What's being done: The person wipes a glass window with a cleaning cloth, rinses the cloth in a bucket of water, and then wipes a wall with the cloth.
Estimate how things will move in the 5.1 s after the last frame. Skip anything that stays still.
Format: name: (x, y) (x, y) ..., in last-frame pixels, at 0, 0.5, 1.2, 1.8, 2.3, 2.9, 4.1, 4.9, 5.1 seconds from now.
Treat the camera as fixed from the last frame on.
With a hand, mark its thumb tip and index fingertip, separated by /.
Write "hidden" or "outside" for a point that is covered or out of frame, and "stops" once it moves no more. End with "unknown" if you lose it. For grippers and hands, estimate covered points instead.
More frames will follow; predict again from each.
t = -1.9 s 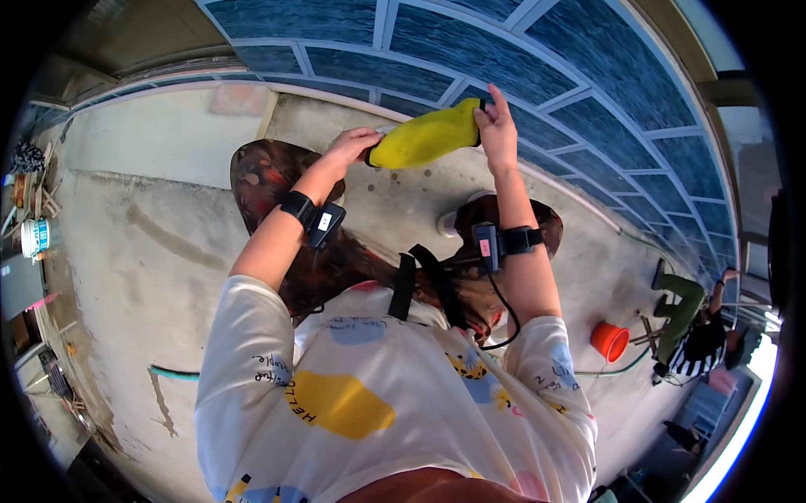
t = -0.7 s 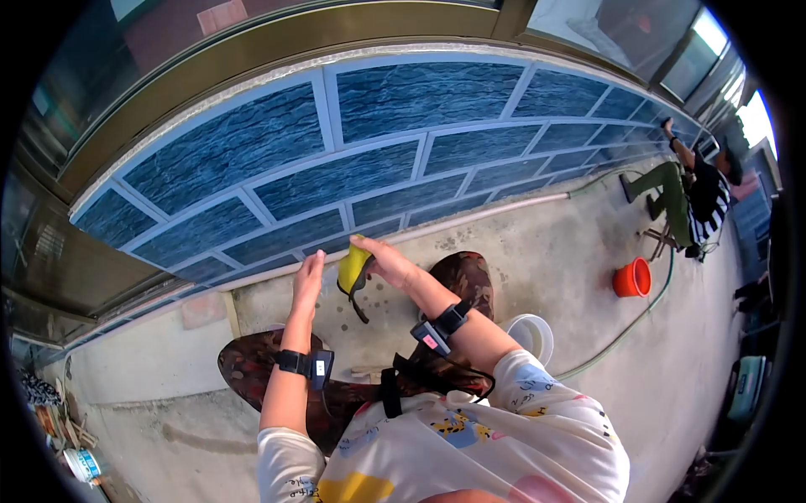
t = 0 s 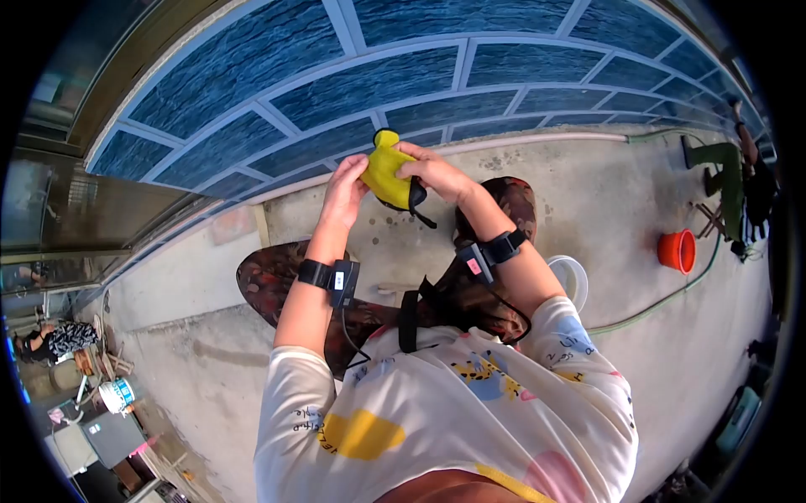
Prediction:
yellow cleaning cloth with black trim: (392, 174) (399, 179) (393, 196) (567, 16) (387, 17) (518, 44) (307, 51) (148, 123) (110, 161)
left hand: (362, 159)/(370, 159) (379, 188)/(394, 157) (392, 181)/(394, 169) (295, 205)/(290, 182) (302, 205)/(300, 183) (312, 202)/(311, 182) (258, 169)/(258, 162) (277, 190)/(273, 179) (272, 183)/(268, 172)
right hand: (400, 169)/(388, 154) (395, 158)/(389, 160) (399, 185)/(390, 175) (558, 11)/(561, 13) (408, 36)/(402, 23) (503, 35)/(530, 46) (308, 75)/(308, 55) (166, 133)/(138, 137) (124, 167)/(106, 174)

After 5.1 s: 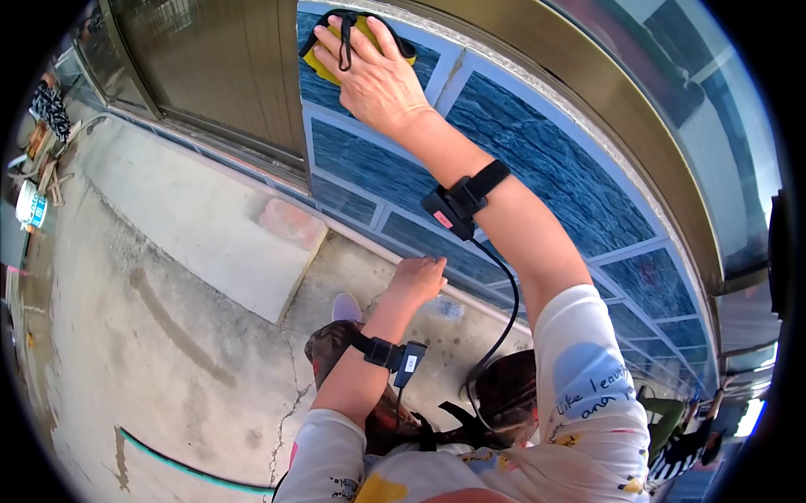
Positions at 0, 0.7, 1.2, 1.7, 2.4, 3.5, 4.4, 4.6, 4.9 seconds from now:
yellow cleaning cloth with black trim: (353, 45) (535, 239) (644, 289) (664, 311) (563, 302) (623, 333) (614, 296) (597, 312) (548, 301)
left hand: (443, 280)/(440, 261) (441, 285)/(439, 266) (449, 289)/(449, 271) (456, 292)/(455, 276) (453, 297)/(457, 280) (442, 297)/(446, 281) (438, 297)/(441, 279) (446, 299)/(448, 282) (453, 298)/(454, 281)
right hand: (354, 78)/(326, 48) (542, 251)/(527, 235) (636, 282)/(652, 293) (664, 311)/(669, 320) (573, 307)/(564, 306) (630, 334)/(627, 326) (619, 298)/(613, 306) (604, 316)/(598, 314) (567, 305)/(560, 290)

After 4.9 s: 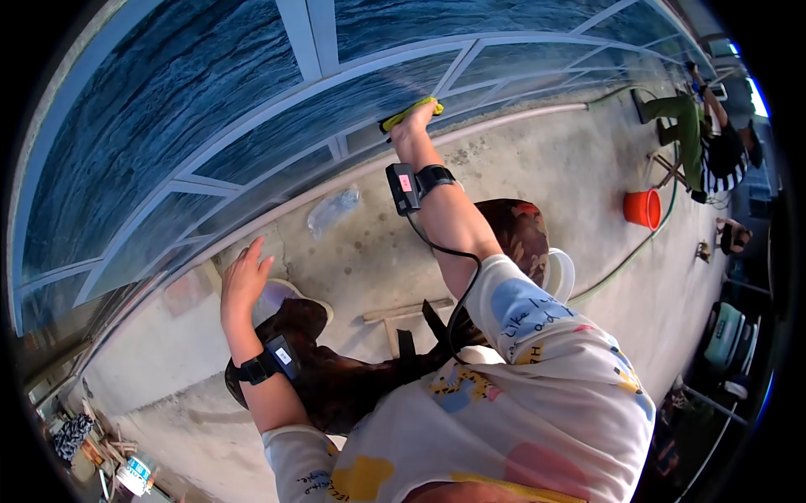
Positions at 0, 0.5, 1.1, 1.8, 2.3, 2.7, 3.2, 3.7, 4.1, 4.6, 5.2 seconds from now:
yellow cleaning cloth with black trim: (411, 113) (278, 161) (485, 88) (226, 185) (398, 67) (118, 215) (107, 218) (57, 330) (163, 234) (158, 239) (165, 248)
left hand: (269, 260)/(259, 238) (259, 267)/(249, 247) (270, 259)/(260, 238) (234, 275)/(228, 259) (232, 286)/(226, 266) (230, 279)/(227, 261) (227, 277)/(236, 271) (220, 274)/(227, 269) (224, 280)/(231, 277) (244, 277)/(251, 275) (249, 279)/(254, 277)
right hand: (436, 97)/(416, 87) (308, 136)/(286, 132) (504, 81)/(483, 66) (243, 164)/(224, 163) (403, 54)/(408, 40) (141, 234)/(107, 239) (137, 224)/(111, 246) (68, 330)/(62, 338) (182, 234)/(172, 249) (178, 240)/(165, 250) (182, 247)/(173, 253)

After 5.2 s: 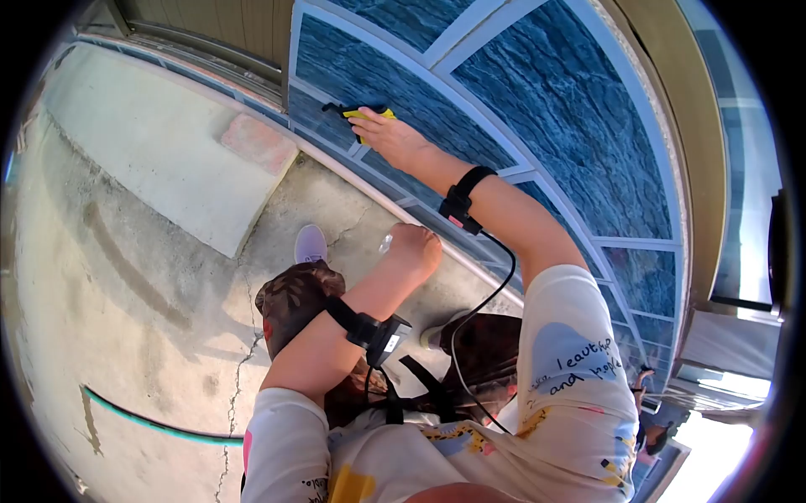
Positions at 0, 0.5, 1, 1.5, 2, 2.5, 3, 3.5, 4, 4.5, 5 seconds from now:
yellow cleaning cloth with black trim: (369, 119) (513, 167) (346, 37) (535, 211) (619, 172) (659, 281) (578, 242) (584, 281) (477, 229) (548, 285) (441, 209)
left hand: (428, 245)/(425, 246) (433, 244)/(428, 246) (425, 228)/(420, 229) (420, 241)/(419, 227) (433, 243)/(437, 223) (418, 242)/(421, 222) (429, 244)/(433, 225) (424, 244)/(427, 226) (431, 241)/(434, 222) (438, 248)/(441, 230) (428, 237)/(432, 221)
right hand: (383, 144)/(364, 130) (509, 192)/(484, 167) (362, 65)/(327, 46) (539, 230)/(520, 207) (596, 190)/(611, 168) (646, 270)/(667, 273) (581, 240)/(584, 255) (588, 283)/(585, 285) (500, 240)/(491, 222) (561, 286)/(561, 274) (469, 215)/(458, 197)

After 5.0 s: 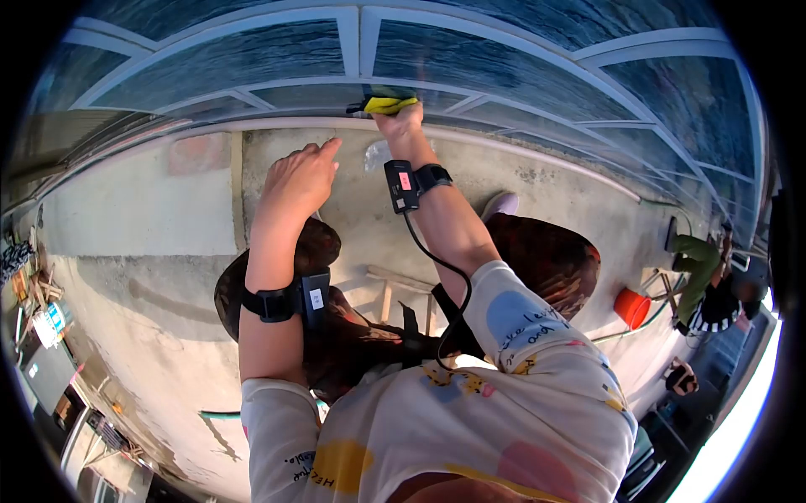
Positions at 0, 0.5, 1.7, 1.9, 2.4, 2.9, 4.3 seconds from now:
yellow cleaning cloth with black trim: (389, 104) (344, 150) (177, 159) (181, 137) (303, 110) (198, 112) (503, 214)
left hand: (329, 166)/(331, 141) (246, 115)/(247, 108) (170, 159)/(174, 158) (184, 135)/(178, 135) (308, 107)/(307, 102) (211, 108)/(208, 105) (467, 286)/(507, 233)
right hand: (426, 94)/(404, 80) (408, 86)/(330, 105) (346, 296)/(333, 307) (387, 219)/(363, 227) (431, 229)/(402, 225) (444, 235)/(415, 228) (546, 186)/(504, 157)

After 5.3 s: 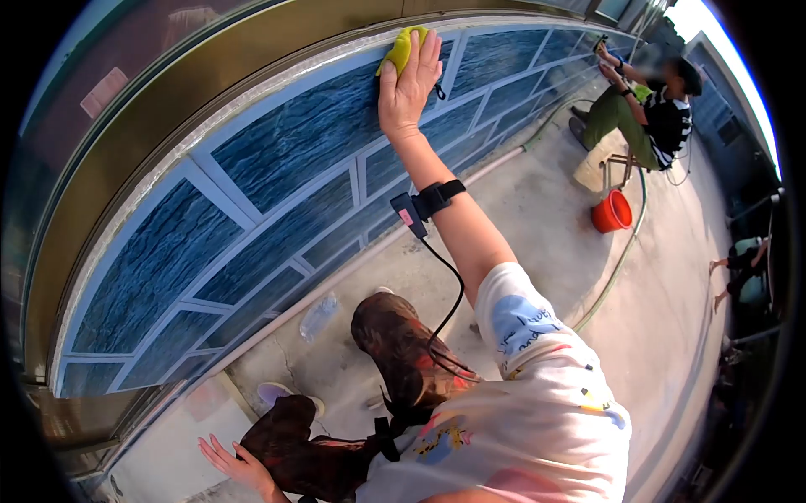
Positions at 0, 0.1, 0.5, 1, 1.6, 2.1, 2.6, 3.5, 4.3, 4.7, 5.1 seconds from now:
yellow cleaning cloth with black trim: (405, 50) (449, 47) (375, 175) (390, 165) (408, 153) (429, 163) (435, 165) (353, 238) (290, 296) (261, 377) (262, 464)
left hand: (231, 444)/(211, 436) (231, 442)/(211, 433) (236, 432)/(217, 422) (237, 422)/(218, 412) (241, 415)/(221, 405) unknown
right hand: (384, 69)/(412, 40) (430, 53)/(463, 42) (373, 168)/(392, 167) (486, 68)/(499, 63) (404, 152)/(422, 146) (430, 157)/(431, 158) (438, 160)/(435, 157) (358, 220)/(345, 221) (277, 294)/(284, 298) (264, 362)/(251, 356) (274, 419)/(263, 417)

